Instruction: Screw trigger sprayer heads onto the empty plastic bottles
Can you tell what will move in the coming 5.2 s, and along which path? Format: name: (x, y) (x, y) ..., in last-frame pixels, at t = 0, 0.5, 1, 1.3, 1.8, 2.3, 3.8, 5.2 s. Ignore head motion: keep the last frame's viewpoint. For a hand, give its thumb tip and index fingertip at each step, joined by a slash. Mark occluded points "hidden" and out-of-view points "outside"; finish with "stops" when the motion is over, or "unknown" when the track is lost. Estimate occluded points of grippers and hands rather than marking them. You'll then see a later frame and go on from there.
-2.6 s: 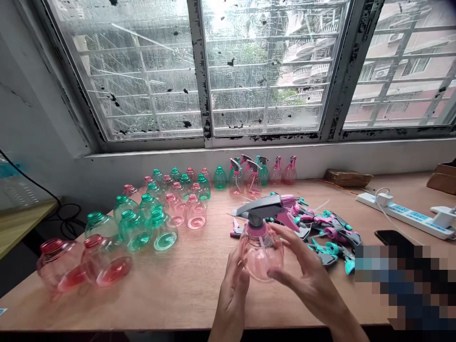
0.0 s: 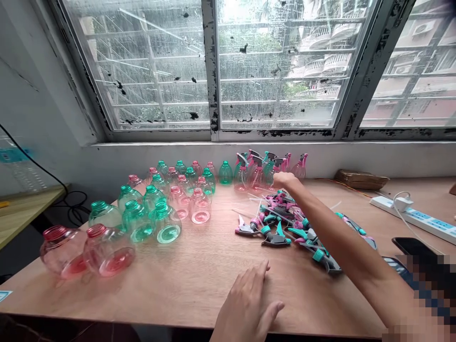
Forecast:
green translucent plastic bottle: (226, 173) (226, 173) (225, 174) (228, 171) (243, 255) (228, 249) (226, 244) (258, 267)
teal and grey trigger sprayer head: (276, 238) (276, 238) (276, 238) (276, 238) (276, 238) (276, 238) (325, 282) (308, 290)
left hand: (278, 308)/(273, 262) (281, 313)/(271, 263) (278, 313)/(271, 262) (242, 270)/(237, 243) (228, 274)/(218, 242) (210, 260)/(216, 244) (212, 245)/(217, 240) (241, 269)/(235, 242)
right hand: (268, 182)/(269, 179) (224, 174)/(225, 169) (220, 174)/(221, 169) (234, 159)/(238, 160) (294, 255)/(283, 247) (277, 260)/(271, 242) (329, 256)/(322, 260) (288, 280)/(287, 272)

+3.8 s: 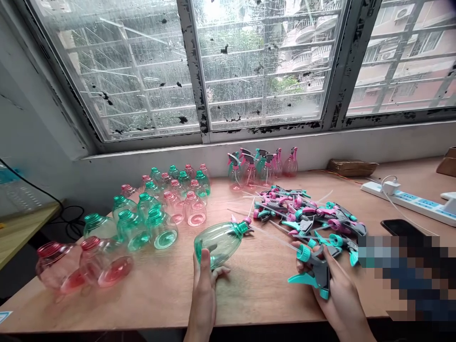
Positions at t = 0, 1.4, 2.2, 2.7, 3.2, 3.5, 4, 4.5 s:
green translucent plastic bottle: (219, 244) (251, 263) (250, 261) stops
teal and grey trigger sprayer head: (316, 271) (299, 280) stops
left hand: (205, 247)/(212, 241) (234, 267)/(229, 241) (252, 279)/(231, 240) (252, 284)/(228, 239) (251, 281)/(229, 238) stops
right hand: (318, 246)/(313, 250) (280, 272)/(280, 265) (278, 275)/(280, 268) (279, 275)/(280, 267) (279, 271)/(281, 266) (279, 272)/(281, 266) (278, 274)/(279, 267) (276, 278)/(279, 268)

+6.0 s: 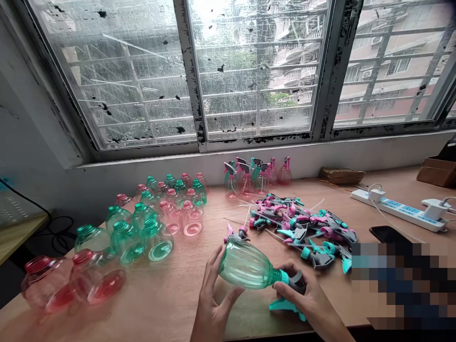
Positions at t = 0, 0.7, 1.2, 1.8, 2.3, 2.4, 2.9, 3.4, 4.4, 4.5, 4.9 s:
left hand: (240, 280)/(227, 249) (239, 280)/(228, 254) (238, 280)/(228, 254) (239, 281)/(226, 253) (240, 285)/(226, 254) (241, 283)/(227, 253) (239, 282)/(227, 251) (245, 289)/(226, 250) (237, 280)/(226, 253) (236, 280)/(226, 252) (233, 280)/(225, 258)

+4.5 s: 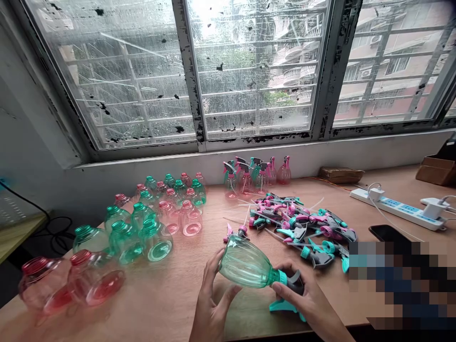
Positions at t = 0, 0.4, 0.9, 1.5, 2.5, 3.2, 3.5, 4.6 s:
left hand: (235, 280)/(225, 252) (233, 280)/(224, 258) (240, 284)/(226, 255) (245, 287)/(225, 256) (235, 279)/(229, 256) (236, 282)/(226, 259) (240, 288)/(225, 260) (236, 281)/(225, 254)

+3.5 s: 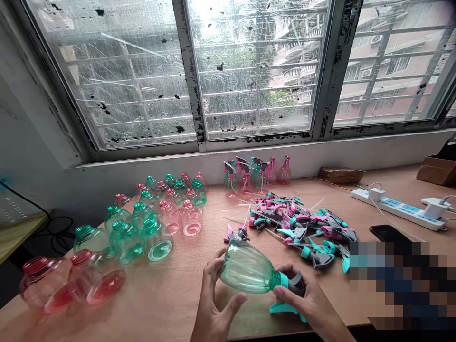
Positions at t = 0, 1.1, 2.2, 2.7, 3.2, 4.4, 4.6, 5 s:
left hand: (240, 288)/(225, 260) (237, 281)/(225, 254) stops

